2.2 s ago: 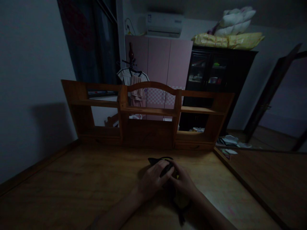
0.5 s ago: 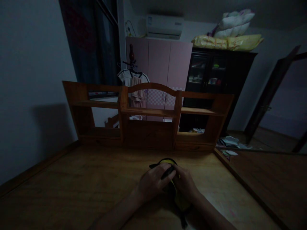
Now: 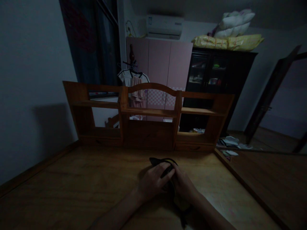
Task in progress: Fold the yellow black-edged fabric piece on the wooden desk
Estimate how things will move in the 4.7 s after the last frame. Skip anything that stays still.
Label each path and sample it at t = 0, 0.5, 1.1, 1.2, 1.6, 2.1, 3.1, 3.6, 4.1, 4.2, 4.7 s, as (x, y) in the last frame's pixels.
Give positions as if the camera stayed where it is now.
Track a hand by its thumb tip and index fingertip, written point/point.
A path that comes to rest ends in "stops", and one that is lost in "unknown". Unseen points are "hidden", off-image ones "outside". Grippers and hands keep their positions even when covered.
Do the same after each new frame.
yellow cloth with black edging: (178, 195) (178, 195) (179, 195) (179, 195) (178, 195) (179, 195) (181, 193) (179, 190) (177, 187) stops
left hand: (170, 183)/(175, 171) (170, 182)/(175, 172) (170, 185)/(175, 170) (170, 185)/(175, 170) (171, 184)/(176, 172) (171, 184)/(175, 171) (168, 179)/(171, 165) (167, 176)/(175, 169) (168, 178)/(175, 169) (170, 182)/(175, 169) (171, 185)/(176, 167)

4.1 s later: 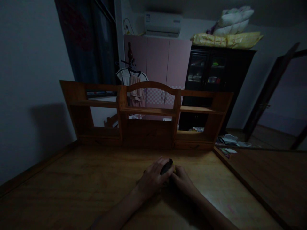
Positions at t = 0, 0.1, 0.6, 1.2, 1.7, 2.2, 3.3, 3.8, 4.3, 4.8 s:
yellow cloth with black edging: (177, 185) (177, 185) (176, 185) (176, 170) (174, 174) (175, 180) (180, 193) (179, 193) (179, 189) (176, 184)
left hand: (168, 176)/(175, 167) (170, 180)/(175, 167) (171, 183)/(176, 166) (172, 186)/(175, 164) (171, 181)/(174, 166) (170, 182)/(175, 167) (172, 187)/(176, 169) (170, 187)/(175, 168) (172, 185)/(175, 167) (169, 185)/(173, 165)
right hand: (169, 171)/(166, 170) (168, 171)/(166, 167) (169, 170)/(166, 166) (175, 171)/(171, 165) (170, 172)/(167, 160) (171, 171)/(167, 165) (168, 174)/(166, 161) (168, 174)/(167, 159) (169, 170)/(166, 162) (168, 170)/(164, 166)

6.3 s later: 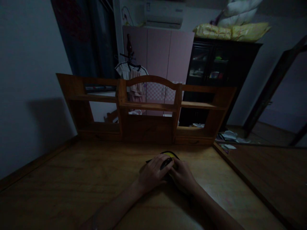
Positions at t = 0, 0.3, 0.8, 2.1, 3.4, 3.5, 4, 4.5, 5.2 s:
left hand: (168, 180)/(174, 162) (171, 179)/(175, 163) (172, 176)/(177, 165) (171, 180)/(176, 159) (169, 173)/(167, 154) (170, 175)/(168, 155) (173, 187)/(174, 163) (172, 181)/(169, 157) (169, 173)/(165, 152)
right hand: (168, 165)/(167, 165) (168, 166)/(166, 162) (171, 167)/(166, 159) (172, 164)/(168, 161) (171, 164)/(166, 162) (171, 165)/(167, 161) (168, 171)/(165, 162) (169, 166)/(167, 163) (173, 161)/(167, 161)

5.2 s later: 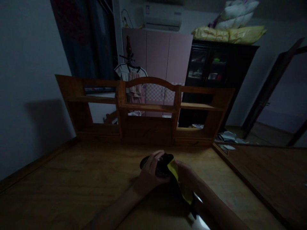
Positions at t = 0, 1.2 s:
right hand: (173, 162)/(166, 163) (175, 156)/(165, 163)

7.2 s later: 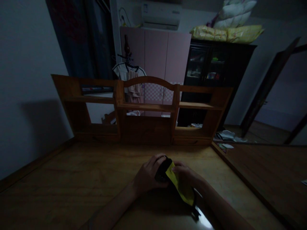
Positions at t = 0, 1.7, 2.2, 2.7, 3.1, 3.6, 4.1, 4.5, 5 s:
left hand: (169, 184)/(167, 159) (167, 178)/(166, 158) (168, 181)/(167, 158) (168, 180)/(166, 157) (167, 179)/(166, 157) (169, 182)/(169, 159) (170, 184)/(174, 164) (171, 182)/(172, 161) (169, 179)/(171, 160)

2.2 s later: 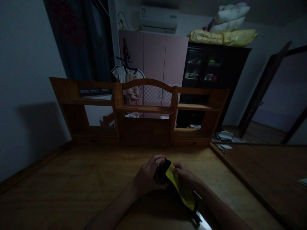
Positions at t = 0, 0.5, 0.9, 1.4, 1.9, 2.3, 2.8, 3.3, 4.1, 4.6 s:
yellow cloth with black edging: (180, 185) (179, 184) (179, 184) (178, 184) (174, 183) (174, 183) (176, 189) (175, 189) (173, 189) (169, 179)
small glossy black dish: (162, 172) (161, 172) (161, 172) (162, 173) (165, 171) (166, 171) (163, 169) (161, 165) (164, 168) (163, 168)
left hand: (167, 183)/(166, 160) (167, 182)/(165, 159) (166, 181)/(164, 159) (168, 185)/(168, 161) (170, 187)/(172, 166) (170, 184)/(171, 163) (168, 182)/(170, 162) (163, 172)/(168, 160) (164, 173)/(172, 166) (165, 175)/(172, 166)
right hand: (172, 170)/(169, 167) (170, 168)/(167, 173) (170, 168)/(166, 171) (168, 171)/(164, 167) (168, 168)/(164, 164) (169, 167)/(164, 162) (166, 170)/(165, 157) (163, 170)/(162, 159) (165, 176)/(163, 159) (164, 175)/(164, 157)

